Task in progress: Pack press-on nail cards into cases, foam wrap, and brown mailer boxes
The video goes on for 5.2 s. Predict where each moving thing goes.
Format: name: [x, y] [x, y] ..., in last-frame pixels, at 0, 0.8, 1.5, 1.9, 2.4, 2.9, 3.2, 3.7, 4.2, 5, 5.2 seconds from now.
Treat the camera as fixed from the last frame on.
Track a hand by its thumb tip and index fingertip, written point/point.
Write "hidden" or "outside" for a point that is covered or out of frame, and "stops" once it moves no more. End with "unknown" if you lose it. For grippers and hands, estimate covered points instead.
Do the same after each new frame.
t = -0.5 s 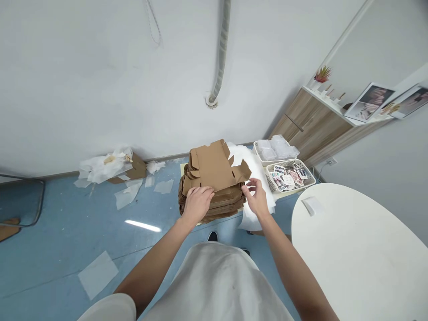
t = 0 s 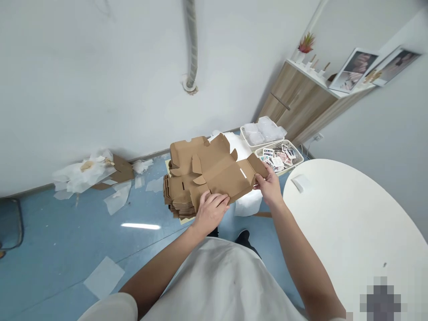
brown cardboard mailer box: [224, 174] [329, 223] [336, 246] [328, 238] [332, 238] [326, 238] [328, 236] [326, 238] [318, 234] [315, 235] [312, 234]
left hand: [227, 208]/[232, 201] [290, 223]/[285, 218] [307, 228]/[305, 228] [307, 212]/[305, 211] [307, 237]/[314, 230] [305, 234]/[321, 232] [309, 233]/[331, 227] [304, 235]/[327, 233] [292, 218]/[298, 209] [301, 221]/[302, 218] [295, 218]/[297, 218]
right hand: [255, 174]/[260, 161] [378, 257]/[377, 247] [372, 288]/[370, 282] [347, 278]/[345, 273] [355, 278]/[358, 278] [359, 249]/[349, 248] [352, 252]/[346, 253] [317, 259]/[339, 248] [309, 257]/[332, 247] [300, 254]/[326, 242] [299, 255]/[324, 242]

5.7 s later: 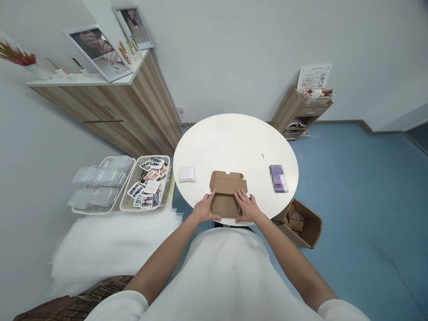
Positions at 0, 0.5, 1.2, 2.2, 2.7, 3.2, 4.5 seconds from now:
brown cardboard mailer box: [227, 196] [230, 195] [235, 195] [240, 179] [242, 175] stops
white foam-wrapped packet: [187, 174] [187, 174] [187, 174] [187, 174] [187, 174] [186, 174] [243, 184]
left hand: [220, 219]/[215, 192] [223, 217]/[218, 191] [234, 217]/[224, 192] [240, 197]/[228, 185] [212, 192]/[204, 185] [183, 178]/[179, 173] [242, 194]/[238, 181]
right hand: [235, 222]/[234, 193] [257, 201]/[257, 197] [250, 202]/[250, 200] [253, 193]/[256, 183] [246, 190]/[255, 177] [194, 175]/[197, 173] [252, 189]/[248, 186]

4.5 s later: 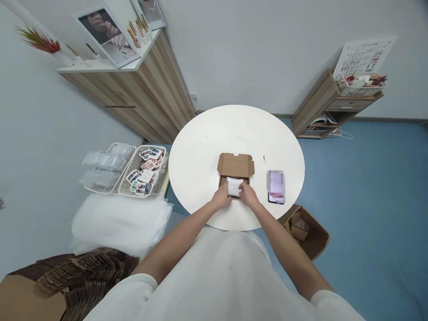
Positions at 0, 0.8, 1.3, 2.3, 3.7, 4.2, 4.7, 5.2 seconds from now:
brown cardboard mailer box: [235, 175] [235, 178] [236, 176] [235, 181] [235, 189] stops
left hand: [230, 198]/[229, 183] [222, 177]/[215, 172] [210, 162]/[219, 167] [209, 171]/[223, 179] [228, 208]/[222, 190] [221, 191]/[218, 179] [221, 189]/[219, 177] [217, 182]/[220, 180]
right hand: [243, 194]/[240, 190] [254, 177]/[256, 173] [262, 161]/[249, 165] [261, 181]/[251, 177] [246, 209]/[252, 190] [253, 192]/[253, 181] [253, 184]/[250, 179] [253, 182]/[249, 179]

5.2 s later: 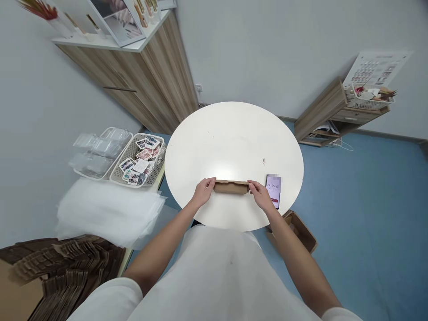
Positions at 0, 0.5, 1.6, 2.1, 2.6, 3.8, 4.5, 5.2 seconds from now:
brown cardboard mailer box: [231, 187] [230, 188] [227, 200] [279, 229] [340, 262] hidden hidden hidden
left hand: [214, 181]/[217, 179] [215, 188]/[217, 184] [217, 201]/[216, 190] [272, 228]/[269, 210] unknown
right hand: [250, 185]/[247, 181] [246, 190]/[245, 183] [238, 210]/[242, 201] [289, 246]/[293, 237] [344, 280]/[349, 281] [186, 214]/[185, 209] [155, 187]/[156, 185] [141, 171]/[144, 164]

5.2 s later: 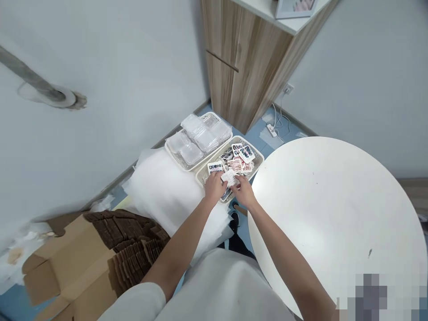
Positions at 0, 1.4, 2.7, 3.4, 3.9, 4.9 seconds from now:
press-on nail card: [229, 178] [309, 263] [313, 267] [265, 216] [265, 211] [265, 196]
left hand: [226, 182]/[224, 173] [318, 264]/[314, 246] [313, 266]/[310, 251] [262, 223]/[262, 205] [258, 224]/[262, 213] [258, 210]/[261, 198]
right hand: [232, 186]/[234, 177] [319, 272]/[314, 266] [312, 288]/[328, 270] [268, 226]/[273, 212] [262, 230]/[267, 217] [260, 214]/[265, 202]

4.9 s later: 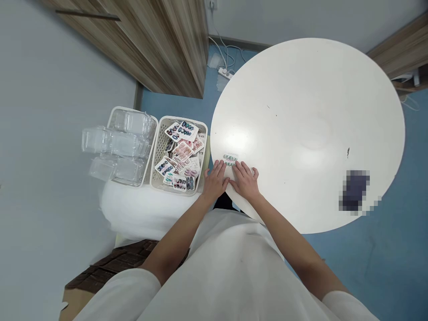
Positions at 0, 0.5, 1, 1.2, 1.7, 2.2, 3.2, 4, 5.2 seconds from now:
clear plastic case: hidden hidden hidden hidden hidden hidden [100, 150] [137, 219] [322, 224]
left hand: [228, 178]/[227, 164] [227, 179]/[226, 165] [231, 191]/[227, 178] [237, 207]/[234, 195] [206, 249]/[199, 235] [152, 289]/[140, 261] [61, 161]/[86, 148] [101, 240]/[124, 211] [316, 227]/[303, 215]
right hand: [232, 180]/[233, 166] [232, 181]/[233, 167] [243, 193]/[242, 176] [256, 198]/[254, 183] [239, 209]/[233, 194] [185, 224]/[178, 210] [103, 143]/[103, 137] [149, 214]/[153, 197] [346, 233]/[335, 210]

